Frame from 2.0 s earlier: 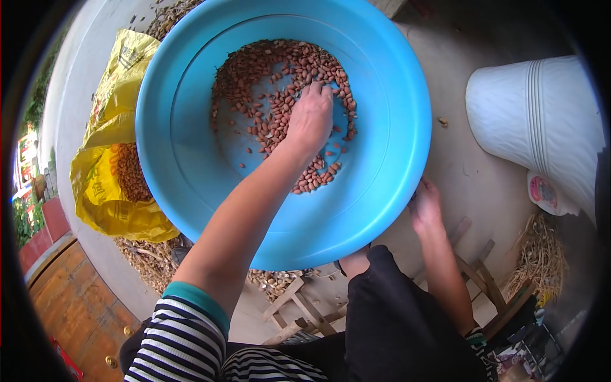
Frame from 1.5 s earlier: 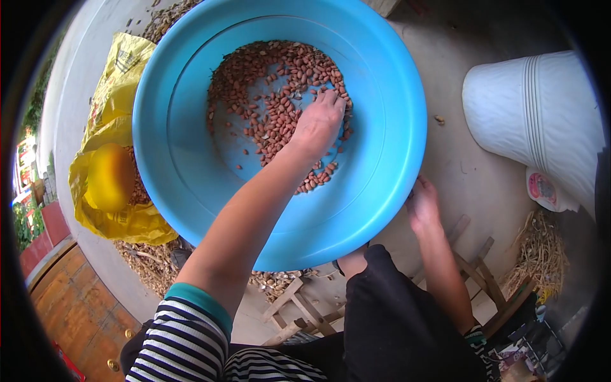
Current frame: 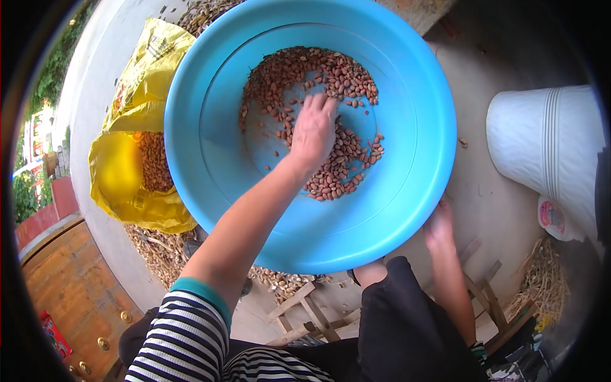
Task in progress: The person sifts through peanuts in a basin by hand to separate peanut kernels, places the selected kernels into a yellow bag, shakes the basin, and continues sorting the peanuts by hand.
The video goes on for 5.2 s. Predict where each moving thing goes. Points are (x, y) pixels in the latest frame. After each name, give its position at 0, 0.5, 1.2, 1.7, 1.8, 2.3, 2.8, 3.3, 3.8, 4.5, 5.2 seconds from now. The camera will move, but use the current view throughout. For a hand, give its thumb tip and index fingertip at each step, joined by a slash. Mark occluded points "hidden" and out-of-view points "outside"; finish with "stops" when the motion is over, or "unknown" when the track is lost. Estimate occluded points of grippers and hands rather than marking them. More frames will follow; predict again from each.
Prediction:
handful of peanut kernels: hidden hidden hidden hidden hidden hidden hidden (330, 155) (311, 175) hidden hidden
left hand: (331, 119)/(339, 111) (312, 114)/(310, 116) (346, 132)/(355, 122) (312, 157)/(322, 145) (299, 161)/(308, 146) (275, 172)/(281, 147) (289, 185)/(279, 159) (319, 138)/(331, 143) (295, 145)/(313, 148) (144, 156)/(144, 144) (326, 169)/(331, 178)
right hand: (430, 194)/(424, 188) (430, 193)/(423, 189) (429, 191)/(422, 187) (431, 193)/(424, 186) (438, 192)/(432, 185) (378, 156)/(378, 137) (362, 150)/(369, 135) (327, 148)/(320, 148) (338, 165)/(325, 151) (352, 177)/(353, 162) (337, 186)/(330, 176)

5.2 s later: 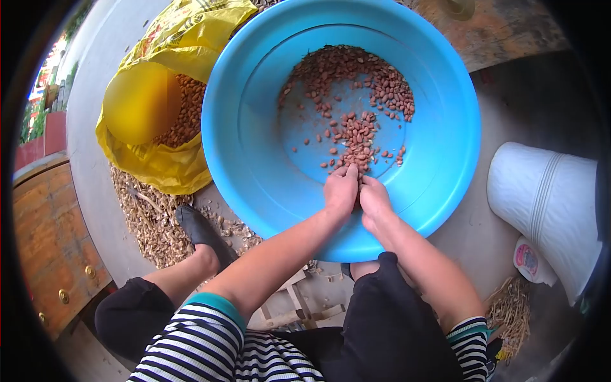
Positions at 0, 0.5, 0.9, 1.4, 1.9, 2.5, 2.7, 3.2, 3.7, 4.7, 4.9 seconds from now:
handful of peanut kernels: (358, 181) (346, 172) (179, 133) hidden hidden hidden hidden hidden hidden hidden hidden
handful of peanut kernels: hidden hidden hidden hidden hidden (353, 186) (358, 180) (323, 171) (166, 115) hidden hidden
left hand: (351, 166)/(352, 175) (337, 142)/(353, 153) (165, 111)/(174, 106) (311, 129)/(328, 113) (325, 154)/(342, 136) (336, 173)/(334, 175) (354, 166)/(361, 174) (325, 135)/(331, 153) (157, 100)/(167, 99) (341, 118)/(358, 94) (353, 93)/(361, 70)
right hand: (360, 184)/(353, 174) (397, 176)/(391, 163) (386, 192)/(381, 178) (399, 165)/(396, 151) (388, 177)/(384, 162) (362, 185)/(354, 173) (354, 192)/(343, 181) (403, 176)/(396, 164) (397, 185)/(391, 173) (404, 188)/(396, 177) (404, 188)/(395, 177)

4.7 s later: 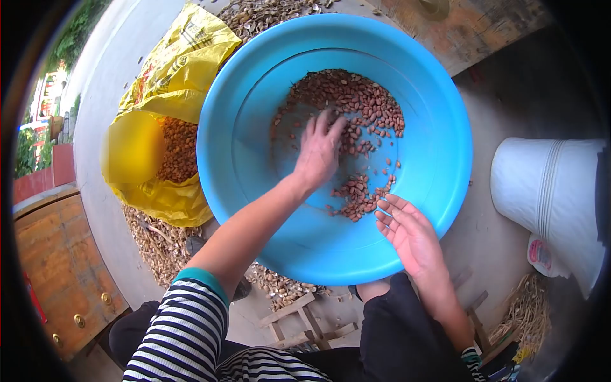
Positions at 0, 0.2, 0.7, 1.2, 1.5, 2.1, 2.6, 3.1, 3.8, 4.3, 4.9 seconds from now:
handful of peanut kernels: hidden hidden hidden hidden hidden hidden (365, 190) (381, 181) (394, 171) (414, 171) (392, 177)
left hand: (332, 143)/(345, 117) (340, 117)/(344, 92) (369, 128)/(375, 106) (381, 150)/(393, 129) (355, 157)/(368, 134) (341, 200)/(360, 183) (331, 177)/(335, 156) (371, 180)/(376, 163) (367, 160)/(373, 152) (377, 147)/(402, 145) (377, 146)/(410, 145)
right hand: (396, 209)/(388, 197) (396, 209)/(387, 198) (395, 209)/(386, 199) (396, 209)/(385, 198) (397, 212)/(386, 200) (396, 213)/(388, 197) (393, 180)/(399, 161) (385, 165)/(375, 160) (413, 160)/(401, 151) (443, 162)/(419, 142) (464, 184)/(450, 158)

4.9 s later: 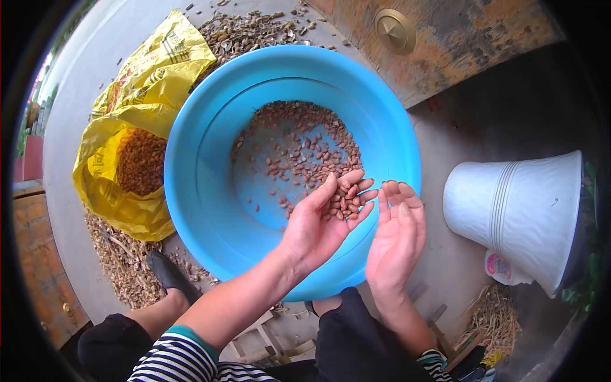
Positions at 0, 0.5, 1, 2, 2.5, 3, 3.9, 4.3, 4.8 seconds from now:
handful of peanut kernels: (343, 201) (351, 205) (325, 214) hidden hidden hidden hidden hidden hidden
handful of peanut kernels: hidden hidden hidden (313, 221) (326, 226) (345, 208) (344, 214) (347, 215) (329, 209)
left hand: (330, 172)/(360, 172) (322, 180)/(341, 173) (320, 185)/(339, 183) (259, 214)/(257, 191) (326, 228)/(329, 212) (303, 193)/(314, 185) (333, 199)/(361, 198) (293, 179)/(308, 169) (314, 183)/(337, 180)
right hand: (409, 206)/(397, 183) (368, 195)/(357, 184) (351, 209)/(329, 197) (339, 218)/(342, 204) (331, 205)/(323, 203) (362, 192)/(345, 178) (356, 196)/(345, 193) (367, 194)/(349, 185) (378, 211)/(347, 184)

